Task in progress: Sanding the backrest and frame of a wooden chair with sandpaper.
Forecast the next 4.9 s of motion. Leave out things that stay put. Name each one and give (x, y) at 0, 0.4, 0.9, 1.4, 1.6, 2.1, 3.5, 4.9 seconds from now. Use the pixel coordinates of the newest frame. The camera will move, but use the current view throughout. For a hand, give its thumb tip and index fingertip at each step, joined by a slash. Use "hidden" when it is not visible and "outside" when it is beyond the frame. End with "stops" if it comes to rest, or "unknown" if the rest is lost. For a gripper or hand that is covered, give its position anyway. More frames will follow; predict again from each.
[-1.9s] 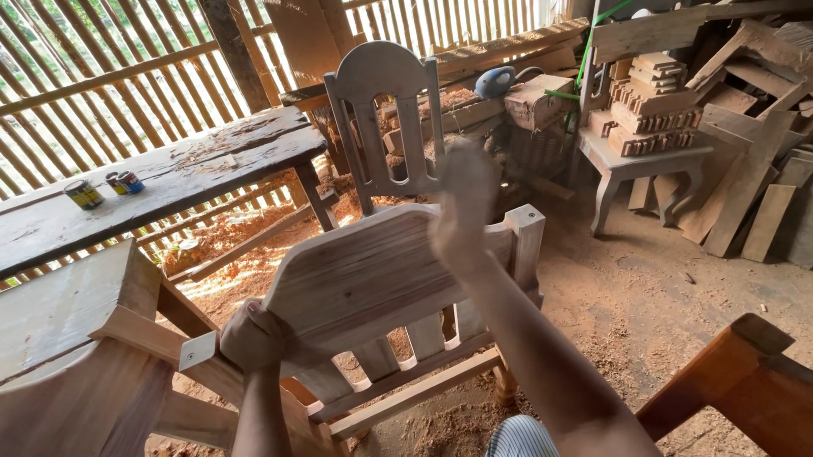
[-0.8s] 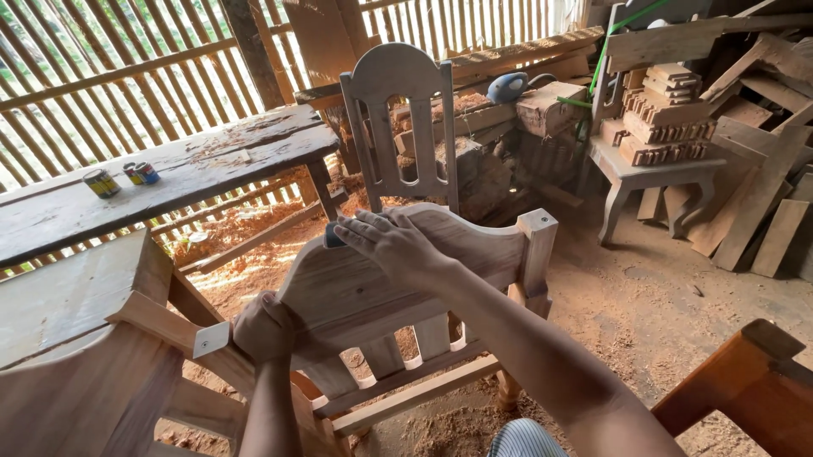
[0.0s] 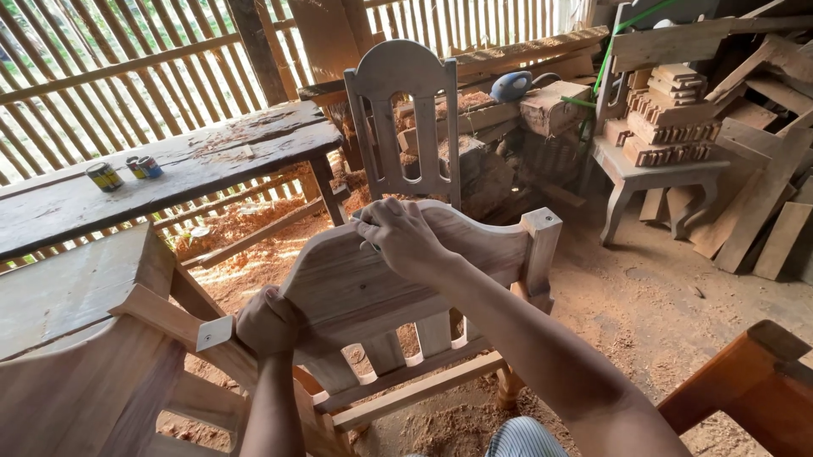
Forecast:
dark folded sandpaper: (365, 228) (335, 223) (339, 195) (348, 228) (361, 206) (353, 235) (289, 290) (298, 292)
left hand: (267, 290)/(279, 292) (268, 288)/(278, 289) (268, 288)/(277, 289) (266, 287)/(276, 292) (263, 286)/(274, 293) (416, 232)/(397, 188) (294, 272)/(246, 274) (306, 277)/(256, 283)
right hand: (372, 231)/(356, 218) (364, 236)/(331, 221) (343, 218)/(328, 185) (362, 231)/(336, 222) (380, 188)/(384, 195) (389, 229)/(392, 226) (438, 189)/(440, 219) (444, 195)/(444, 214)

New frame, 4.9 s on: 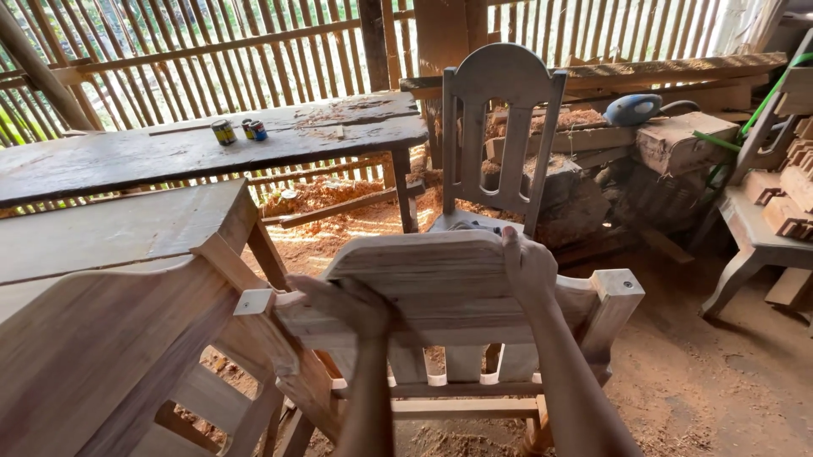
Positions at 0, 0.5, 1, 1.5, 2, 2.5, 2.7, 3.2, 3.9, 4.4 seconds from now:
dark folded sandpaper: (340, 289) (358, 280) (446, 281) (466, 290) (335, 307) (336, 318) (390, 310) (336, 321) (267, 374) (291, 350)
left hand: (351, 277)/(305, 270) (375, 270)/(353, 244) (466, 283)/(469, 249) (488, 295)/(482, 269) (356, 294)/(318, 287) (353, 318)/(340, 293) (404, 304)/(374, 290) (353, 315)/(338, 296) (270, 356)/(264, 356) (300, 337)/(257, 352)
right hand: (511, 229)/(506, 247) (514, 228)/(507, 239) (516, 230)/(507, 247) (520, 232)/(511, 244) (524, 232)/(515, 243) (526, 231)/(517, 247) (526, 230)/(516, 240) (521, 230)/(515, 247) (525, 231)/(514, 243) (526, 237)/(513, 247)

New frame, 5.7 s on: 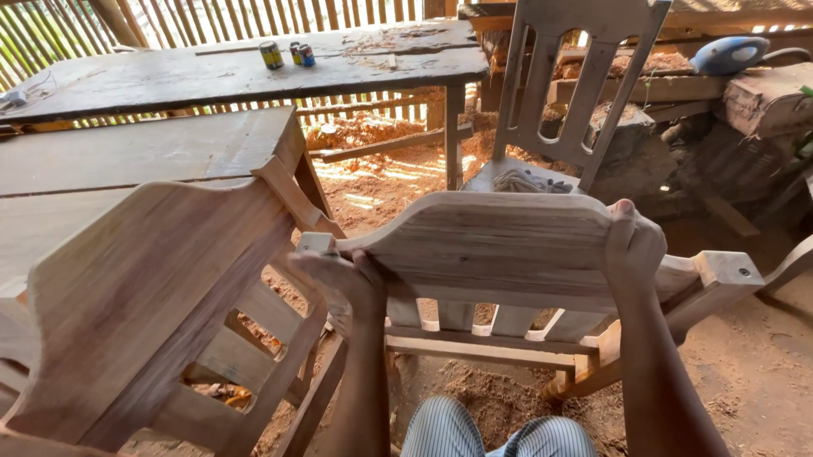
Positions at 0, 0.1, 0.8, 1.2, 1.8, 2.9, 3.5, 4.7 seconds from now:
dark folded sandpaper: (340, 258) (325, 246) (345, 277) (314, 257) (317, 264) (306, 311) (335, 299) (326, 283)
left hand: (354, 245)/(304, 250) (351, 248)/(299, 255) (356, 268)/(304, 271) (339, 251)/(287, 256) (329, 255)/(284, 254) (302, 303)/(301, 300) (332, 287)/(326, 291) (330, 276)/(321, 281)

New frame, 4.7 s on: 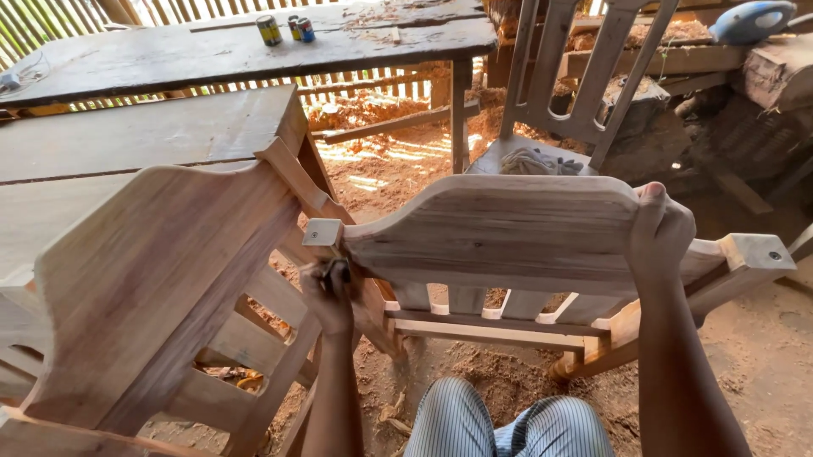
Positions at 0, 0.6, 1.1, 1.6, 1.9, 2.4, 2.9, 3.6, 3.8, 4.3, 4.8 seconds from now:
dark folded sandpaper: (334, 273) (347, 282) (326, 256) (335, 281) (348, 282) (354, 440) (375, 360) (398, 275) (366, 242) (401, 229) (408, 219)
left hand: (337, 265)/(328, 271) (356, 274)/(346, 286) (332, 250)/(321, 263) (337, 272)/(330, 278) (360, 278)/(354, 280) (415, 391)/(419, 387) (479, 440)/(473, 433) (380, 283)/(376, 288) (370, 228)/(361, 227) (402, 228)/(401, 215) (410, 211)/(408, 199)

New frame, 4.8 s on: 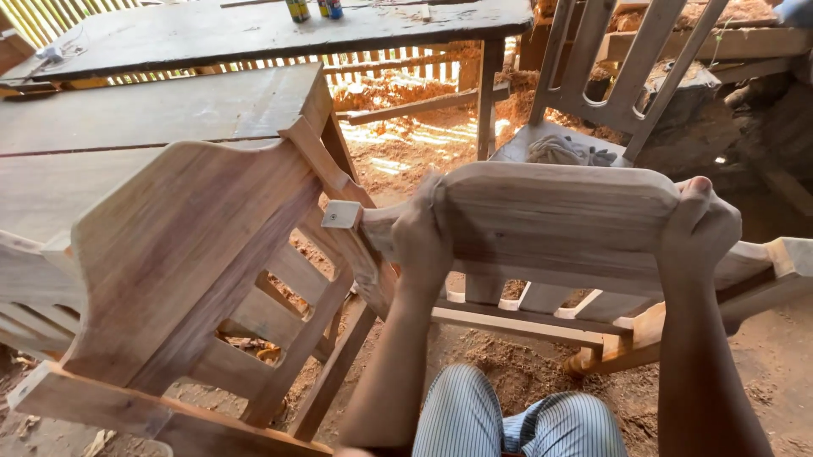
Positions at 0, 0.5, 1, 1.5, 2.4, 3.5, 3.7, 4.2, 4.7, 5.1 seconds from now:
dark folded sandpaper: (436, 197) (416, 207) (410, 208) (395, 208) (392, 210) (376, 229) (384, 241) (453, 228) (386, 209) (444, 191)
left hand: (438, 189)/(437, 177) (426, 203)/(420, 190) (415, 197)/(409, 184) (397, 198)/(396, 186) (394, 207)/(393, 195) (359, 210)/(370, 192) (407, 256)/(393, 262) (469, 233)/(474, 224) (395, 202)/(397, 191) (456, 182)/(453, 167)

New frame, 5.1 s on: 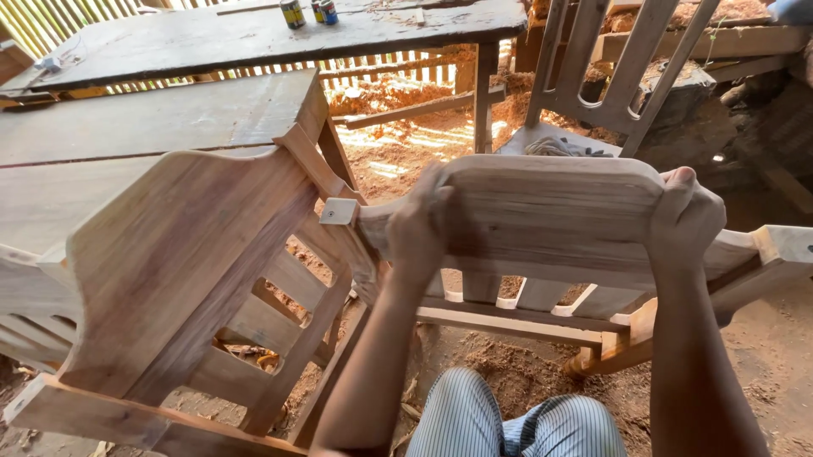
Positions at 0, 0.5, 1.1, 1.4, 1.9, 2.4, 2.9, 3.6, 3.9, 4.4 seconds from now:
dark folded sandpaper: (434, 193) (456, 174) (472, 174) (416, 195) (399, 211) (428, 197) (457, 182) (553, 150) (593, 161) (527, 158)
left hand: (445, 184)/(442, 170) (465, 177)/(458, 148) (472, 176)/(470, 151) (424, 200)/(412, 178) (403, 211)/(396, 191) (436, 197)/(430, 172) (462, 182)/(451, 157) (578, 162)/(569, 134) (616, 167)/(612, 140) (542, 168)/(541, 145)

